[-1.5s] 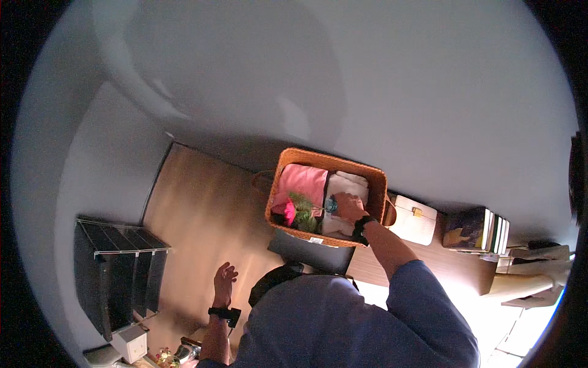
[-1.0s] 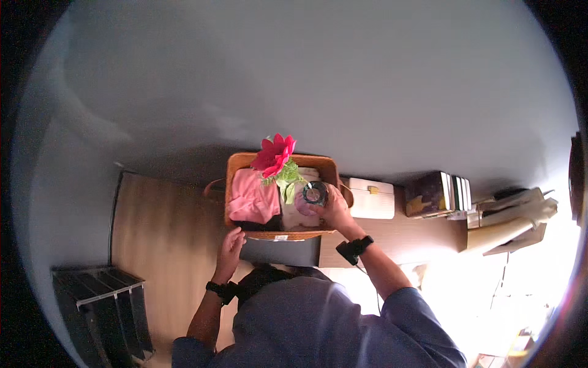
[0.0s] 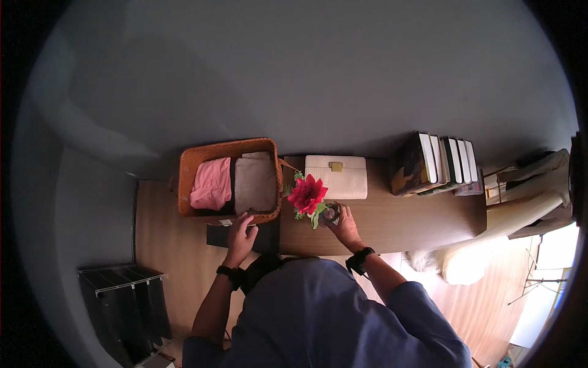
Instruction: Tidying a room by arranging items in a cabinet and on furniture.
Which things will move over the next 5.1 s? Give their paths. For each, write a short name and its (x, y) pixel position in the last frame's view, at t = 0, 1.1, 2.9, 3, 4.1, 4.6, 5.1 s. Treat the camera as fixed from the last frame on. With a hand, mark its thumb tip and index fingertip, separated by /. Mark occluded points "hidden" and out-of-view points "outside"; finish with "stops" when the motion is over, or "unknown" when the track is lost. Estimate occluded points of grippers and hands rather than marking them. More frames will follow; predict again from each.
pink artificial flower with greenery: (309, 200) (343, 196) (344, 221) (344, 221) (360, 164) (355, 154) (350, 152)
left hand: (256, 228)/(251, 216) (259, 237)/(257, 227) (259, 239)/(257, 229) (259, 239)/(257, 229) (286, 226)/(290, 206) (289, 223)/(295, 213) (290, 227)/(294, 222)
right hand: (325, 221)/(336, 203) (343, 210)/(341, 202) (342, 219)/(336, 208) (341, 219)/(336, 208) (326, 187)/(320, 181) (323, 184)/(319, 175) (324, 181)/(316, 171)

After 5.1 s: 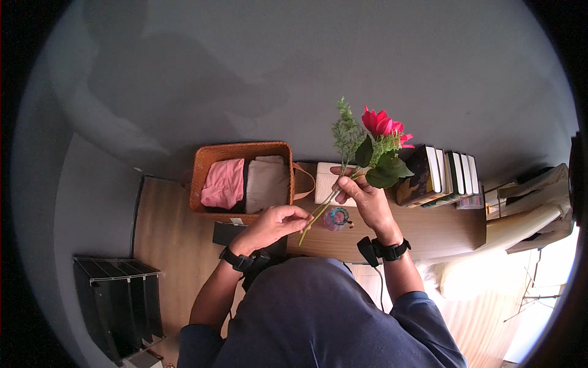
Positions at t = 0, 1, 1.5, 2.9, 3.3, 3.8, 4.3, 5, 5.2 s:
pink artificial flower with greenery: (366, 155) (327, 170) (325, 174) (328, 178) (333, 187) (312, 195) (305, 199) (291, 207) (298, 204)
left hand: (304, 224)/(309, 220) (297, 223)/(301, 214) (297, 227)/(302, 218) (288, 234)/(297, 225) (299, 238)/(311, 213) (299, 237)/(310, 218) (296, 234)/(309, 221) (300, 231)/(313, 216) (299, 230)/(311, 222)
right hand: (342, 180)/(334, 172) (311, 209)/(307, 199) (320, 207)/(321, 213) (307, 217)/(313, 218) (318, 220)/(325, 224) (320, 229)/(323, 221) (316, 232)/(319, 223) (305, 240)/(305, 232) (301, 240)/(306, 233)

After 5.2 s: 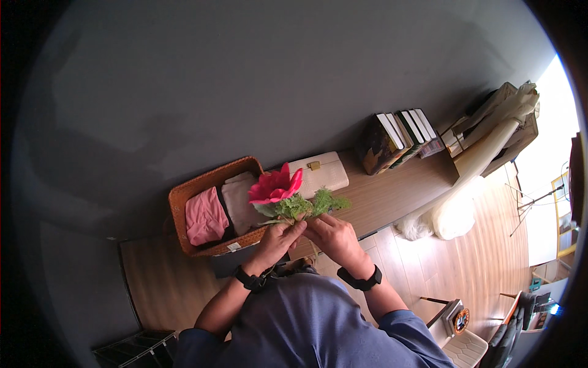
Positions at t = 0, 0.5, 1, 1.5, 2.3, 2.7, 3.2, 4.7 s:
pink artificial flower with greenery: (292, 202) (304, 218) (302, 217) (289, 198) (269, 179) (279, 174) (279, 172) (267, 177)
left hand: (303, 225)/(308, 215) (312, 242)/(306, 247) (310, 243)/(306, 249) (296, 219)/(302, 214) (285, 207)/(286, 191) (278, 205)/(284, 194) (283, 209)/(283, 191) (287, 210)/(287, 199)
right hand: (309, 232)/(311, 224) (320, 218)/(318, 209) (322, 214)/(324, 202) (324, 212)/(329, 191) (300, 235)/(300, 234) (293, 239)/(291, 236) (296, 233)/(293, 230) (302, 234)/(307, 229)

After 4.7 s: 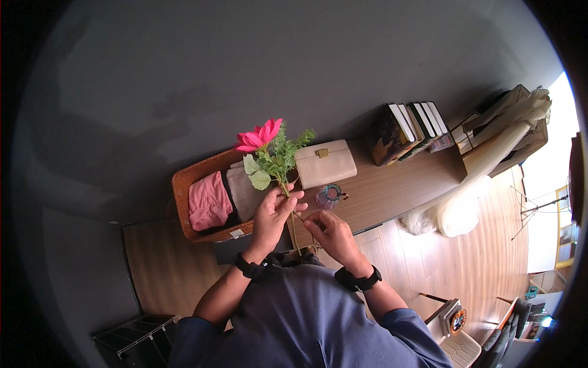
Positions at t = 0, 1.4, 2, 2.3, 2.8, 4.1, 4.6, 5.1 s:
pink artificial flower with greenery: (274, 163) (275, 159) (249, 160) (232, 160) (225, 163) (226, 163) (225, 159) (232, 148)
left hand: (293, 199)/(294, 187) (296, 198)/(291, 185) (291, 200)/(281, 184) (279, 193)/(268, 181) (280, 195)/(267, 186) (299, 207)/(289, 199) (298, 208)/(290, 202) (301, 210)/(296, 204)
right hand: (308, 224)/(313, 219) (306, 228)/(302, 236) (310, 223)/(307, 227) (315, 221)/(313, 221) (315, 218)/(313, 224) (317, 222)/(315, 219) (314, 225)/(310, 223) (313, 226)/(310, 226)

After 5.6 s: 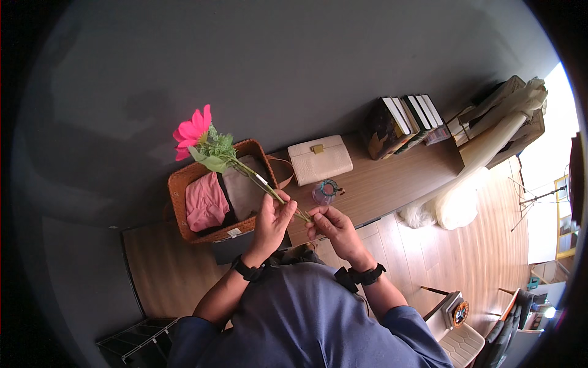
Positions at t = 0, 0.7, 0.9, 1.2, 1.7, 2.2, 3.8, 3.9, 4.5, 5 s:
pink artificial flower with greenery: (218, 152) (223, 156) (230, 151) (237, 145) (237, 141) (231, 141) (240, 148) (238, 148) (228, 155) (224, 156)
left hand: (293, 203)/(288, 199) (298, 205)/(288, 194) (300, 207)/(290, 196) (291, 200)/(292, 191) (290, 199)/(294, 198) (291, 197)/(294, 195) (297, 204)/(296, 196) (298, 204)/(296, 196) (305, 210)/(298, 200) (303, 208)/(297, 199)

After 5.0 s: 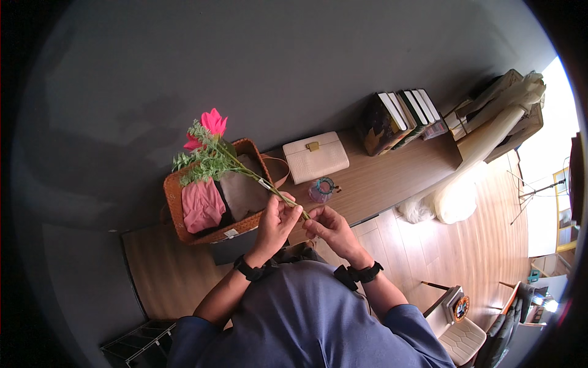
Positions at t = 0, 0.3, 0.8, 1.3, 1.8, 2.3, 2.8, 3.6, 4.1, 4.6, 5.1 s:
pink artificial flower with greenery: (218, 157) (221, 152) (212, 164) (205, 145) (200, 147) (198, 166) (234, 163) (315, 175) (347, 171) (366, 159) (345, 163)
left hand: (299, 208)/(292, 200) (301, 208)/(296, 200) (298, 203)/(296, 197) (275, 182)/(278, 182) (272, 183)/(275, 182) (231, 172)/(244, 168) (270, 185)/(278, 189) (301, 205)/(298, 204) (290, 206)/(287, 192) (247, 217)/(242, 208) (253, 227)/(241, 218)
right hand: (309, 222)/(308, 218) (309, 220)/(308, 217) (309, 212)/(308, 209) (299, 204)/(290, 197) (288, 198)/(283, 195) (292, 198)/(290, 196) (299, 204)/(300, 194) (312, 204)/(310, 192) (332, 193)/(330, 184) (350, 174)/(348, 169) (339, 180)/(339, 169)

